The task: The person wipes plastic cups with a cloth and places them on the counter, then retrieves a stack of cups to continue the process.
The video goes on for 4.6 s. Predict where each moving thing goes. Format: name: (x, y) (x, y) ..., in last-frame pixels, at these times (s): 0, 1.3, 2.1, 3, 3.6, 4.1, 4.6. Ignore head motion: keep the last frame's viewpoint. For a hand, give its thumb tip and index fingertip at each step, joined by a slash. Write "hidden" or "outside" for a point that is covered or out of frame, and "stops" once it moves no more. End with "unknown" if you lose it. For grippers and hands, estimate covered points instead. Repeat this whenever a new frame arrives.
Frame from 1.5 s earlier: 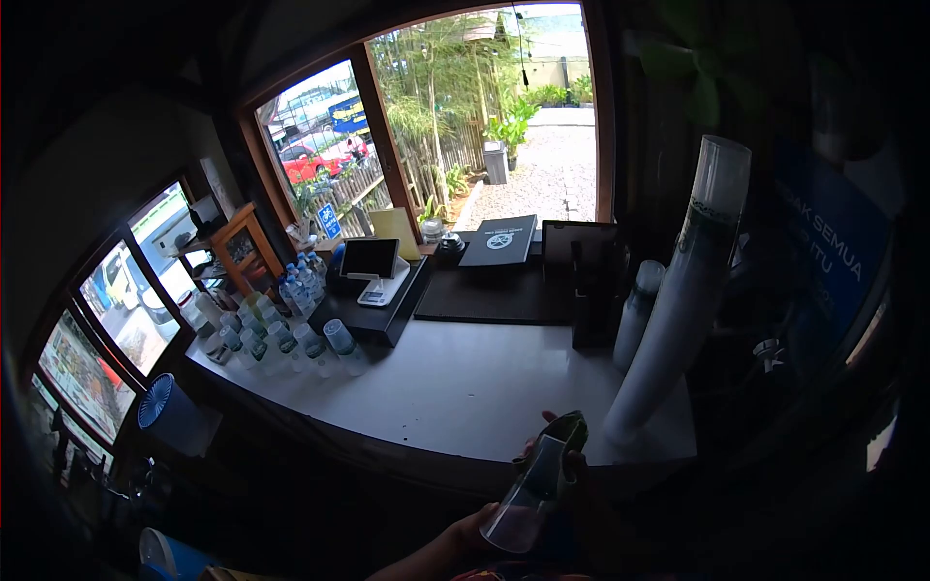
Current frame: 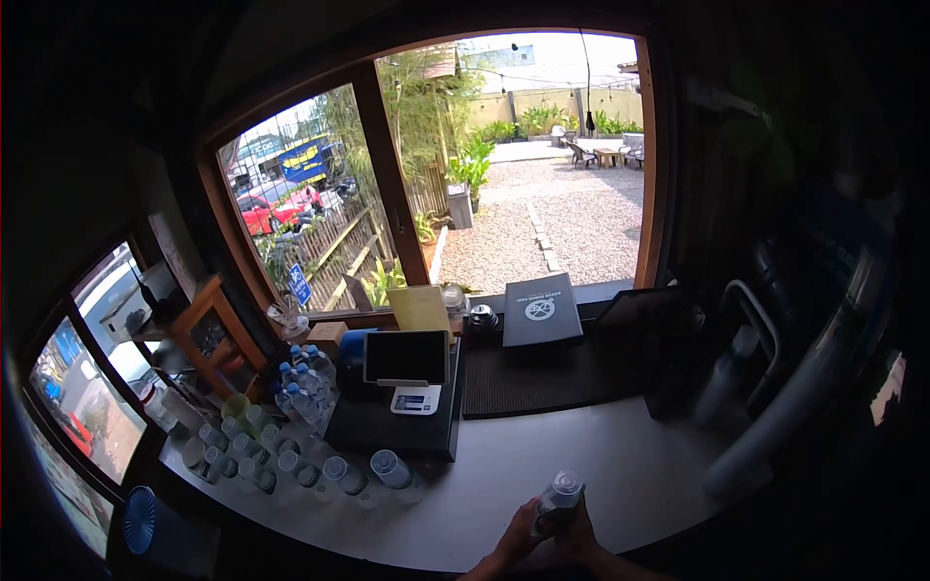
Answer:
green cloth: (559, 516) (613, 506) (653, 511) (723, 483) (609, 448) (555, 428) (661, 471)
tall stack of plastic cups: (806, 381) (806, 381) (806, 381) (791, 369) (623, 325) (527, 314) (528, 320)
clear plastic cup with green print: (558, 501) (489, 458) stops
left hand: (554, 530)/(537, 497) (517, 482)/(468, 470) (826, 385)/(805, 301) (828, 374)/(817, 310) (658, 318)/(619, 269) (543, 297)/(494, 256) (548, 203)/(471, 163)
right hand: (540, 522)/(564, 488) (614, 505)/(608, 492) (651, 495)/(648, 482) (742, 463)/(733, 455) (606, 438)/(616, 417) (554, 422)/(546, 408) (679, 463)/(663, 463)

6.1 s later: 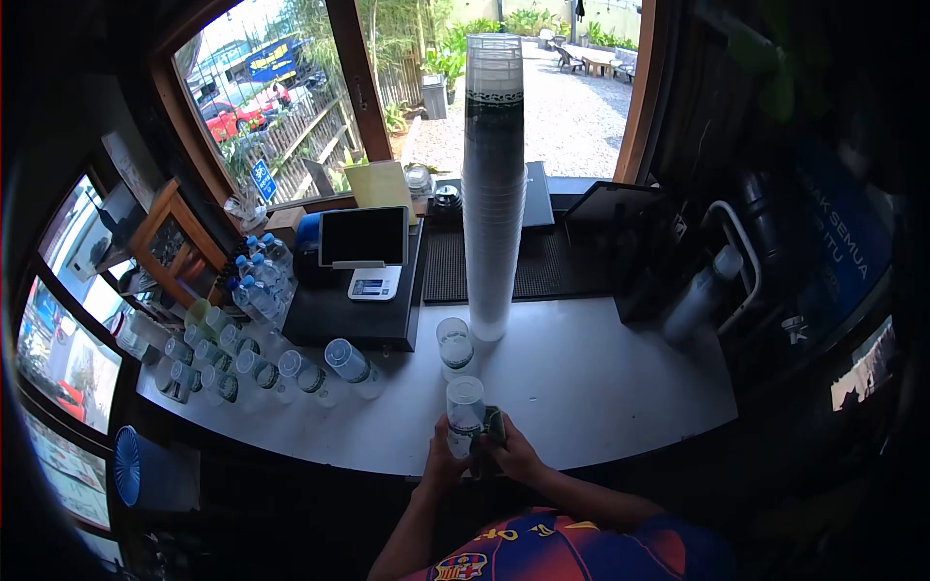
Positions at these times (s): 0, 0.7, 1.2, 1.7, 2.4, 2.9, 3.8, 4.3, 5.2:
green cloth: (491, 437) (499, 431) (497, 434) (501, 427) (557, 371) (579, 366) (652, 342) (563, 395) (593, 352)
clear plastic cup with green print: (465, 414) (460, 413) (460, 407) (445, 400) (410, 372) stops
clear plastic cup with green print: hidden hidden hidden hidden hidden hidden (642, 227) (548, 345) (575, 366)
left hand: (483, 452)/(453, 415) (478, 434)/(439, 412) (479, 434)/(447, 411) (467, 429)/(431, 408) (446, 410)/(407, 404) (513, 148)/(429, 97) (641, 294)/(613, 208) (565, 385)/(535, 353) (570, 400)/(553, 365)
right hand: (479, 441)/(484, 412) (498, 437)/(496, 412) (500, 434)/(496, 416) (504, 430)/(499, 417) (578, 359)/(557, 359) (603, 348)/(578, 348) (687, 355)/(656, 321) (574, 383)/(570, 353) (597, 368)/(593, 343)

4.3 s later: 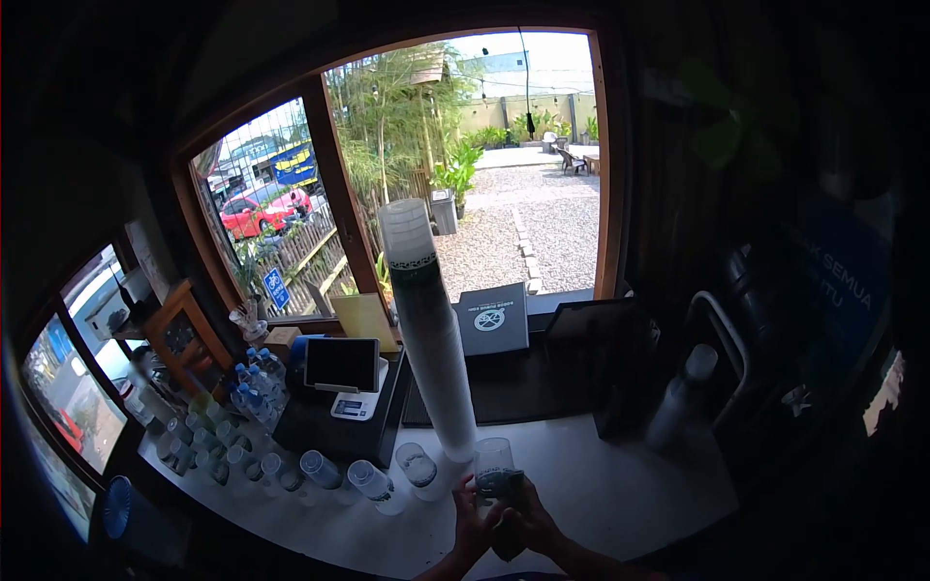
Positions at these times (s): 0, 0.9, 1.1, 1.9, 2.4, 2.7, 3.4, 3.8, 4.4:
green cloth: (507, 516) (545, 475) (529, 484) (510, 493) (493, 511) (509, 510) (525, 478) (539, 482) (568, 475)
clear plastic cup with green print: (494, 471) (525, 489) (510, 495) (501, 485) (486, 477) (497, 487) (512, 491) (500, 478) (501, 473)
left hand: (511, 507)/(483, 477) (516, 521)/(505, 488) (497, 520)/(487, 490) (502, 514)/(501, 484) (483, 499)/(473, 476) (488, 507)/(491, 481) (516, 511)/(502, 480) (510, 492)/(489, 463) (432, 329)/(366, 285)
right hand: (514, 506)/(519, 477) (544, 492)/(550, 465) (517, 509)/(537, 477) (502, 512)/(529, 479) (493, 525)/(514, 488) (498, 524)/(517, 489) (535, 493)/(527, 480) (557, 484)/(543, 479) (601, 477)/(586, 463)

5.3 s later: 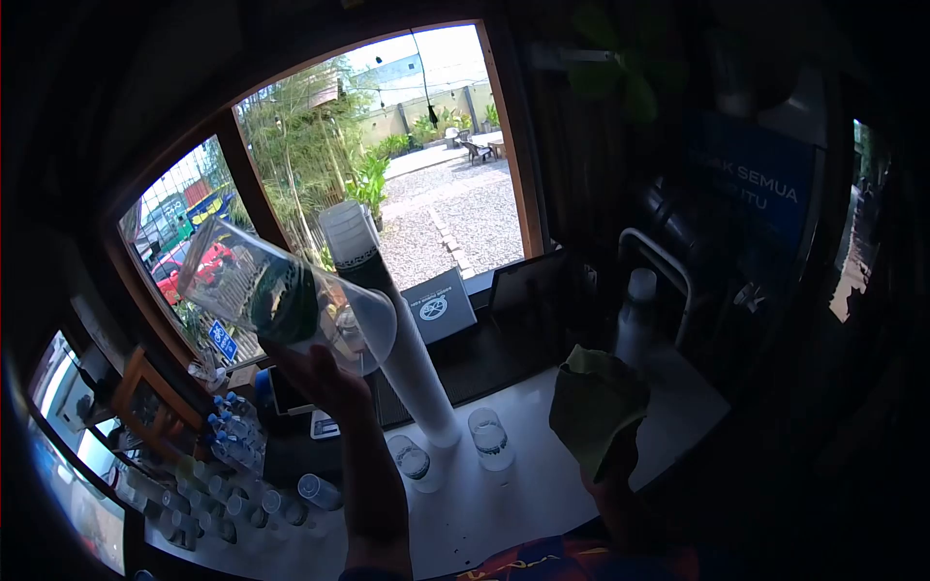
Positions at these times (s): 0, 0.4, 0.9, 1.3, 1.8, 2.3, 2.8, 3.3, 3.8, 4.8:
green cloth: (596, 408) (543, 428) (518, 511) (534, 518) (587, 451) (594, 429) (582, 438) (566, 456) (575, 469) (599, 459)
clear plastic cup with green print: (286, 299) (533, 464) (488, 470) (528, 465) (569, 466) (579, 445) (566, 463) (562, 457) (550, 441) (550, 441)
left hand: (311, 343)/(260, 319) (522, 512)/(504, 471) (505, 513)/(472, 480) (529, 507)/(502, 469) (557, 501)/(545, 463) (571, 485)/(559, 438) (544, 483)/(559, 468) (569, 487)/(551, 455) (554, 476)/(516, 450) (343, 227)/(309, 215)
right hand: (623, 419)/(605, 387) (550, 462)/(542, 429) (508, 505)/(518, 452) (519, 506)/(541, 442) (585, 445)/(586, 410) (584, 422)/(612, 392) (585, 442)/(581, 409) (549, 472)/(578, 425) (571, 468)/(580, 444) (610, 454)/(609, 442)

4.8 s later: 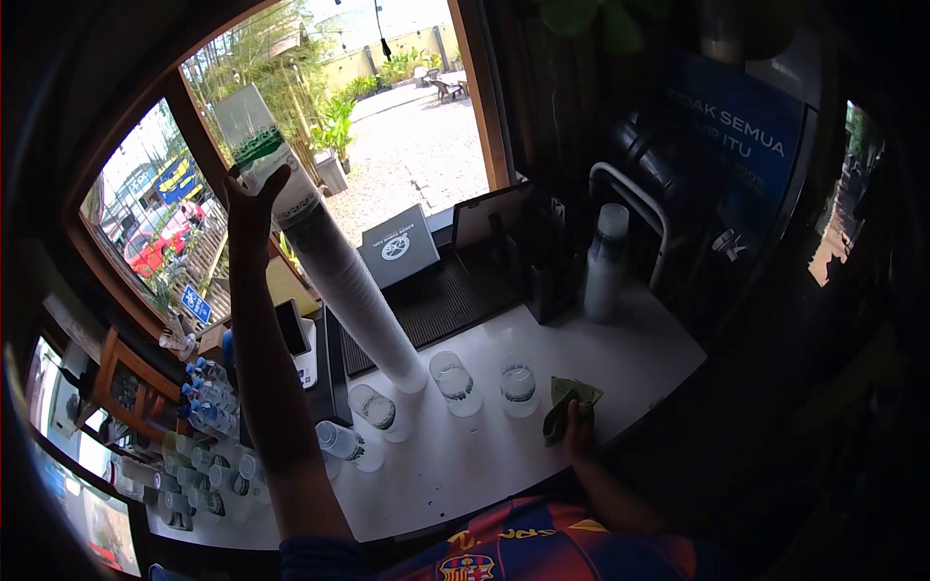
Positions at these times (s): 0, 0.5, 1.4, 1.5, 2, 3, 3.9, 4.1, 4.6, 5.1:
green cloth: (570, 405) (593, 398) (547, 458) (598, 411) (589, 410) (588, 385) stops
clear plastic cup with green print: (455, 383) (455, 383) (455, 383) (455, 383) (455, 383) (455, 383) (388, 418) (333, 389) (387, 413) (392, 434)
clear plastic cup with green print: (262, 148) (166, 306) (556, 406) (575, 430) (589, 394) (504, 415) (522, 386) (516, 383) (507, 376) (495, 384)
left hand: (281, 169)/(249, 162) (195, 327)/(179, 314) (553, 458)/(537, 417) (558, 453)/(564, 427) (586, 426)/(570, 390) (535, 460)/(494, 411) (415, 422)/(360, 409) (357, 389)/(309, 385) (411, 418)/(376, 403) (411, 481)/(365, 466)
right hand: (581, 401)/(580, 387) (632, 416)/(608, 359) (566, 427)/(581, 385) (597, 398)/(592, 366) (586, 398)/(603, 379) (532, 456)/(517, 386) (514, 419)/(531, 373) (509, 417)/(528, 371) (493, 408)/(522, 368) (481, 432)/(514, 404)

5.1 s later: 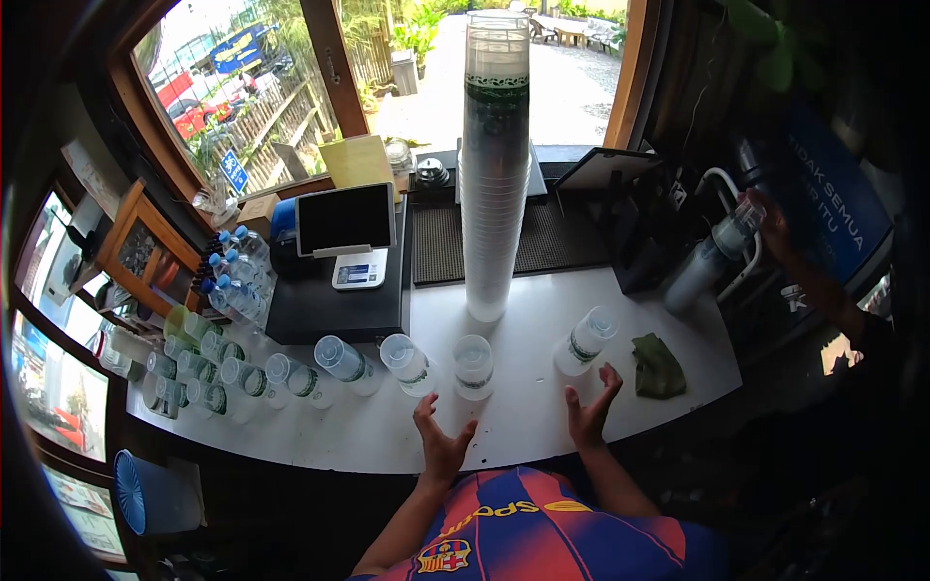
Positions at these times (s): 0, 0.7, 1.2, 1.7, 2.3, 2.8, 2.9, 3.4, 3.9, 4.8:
tall stack of plastic cups: (496, 174) (496, 174) (496, 174) (496, 174) (496, 174) (496, 174) (496, 174) (488, 165) (466, 168) (710, 210)
clear plastic cup with green print: (407, 365) (407, 365) (407, 365) (363, 364) (359, 381) stops
clear plastic cup with green print: (472, 366) (478, 360) (484, 345) stops
clear plastic cup with green print: (346, 363) (346, 363) (344, 379) (319, 384) hidden hidden hidden hidden hidden hidden
left hand: (478, 423)/(430, 395) (367, 389)/(319, 385) (373, 388)/(332, 370) (309, 403)/(266, 392) (321, 395)/(282, 378) (364, 423)/(310, 398) (428, 360)/(338, 305) (517, 137)/(463, 98) (515, 144)/(495, 128) (752, 204)/(722, 164)
right hand: (566, 387)/(607, 367) (472, 393)/(487, 348) (409, 406)/(440, 346) (339, 402)/(358, 345) (356, 412)/(377, 357) (621, 273)/(642, 243) (577, 274)/(597, 218) (521, 307)/(505, 256) (515, 310)/(495, 266) (648, 321)/(660, 292)

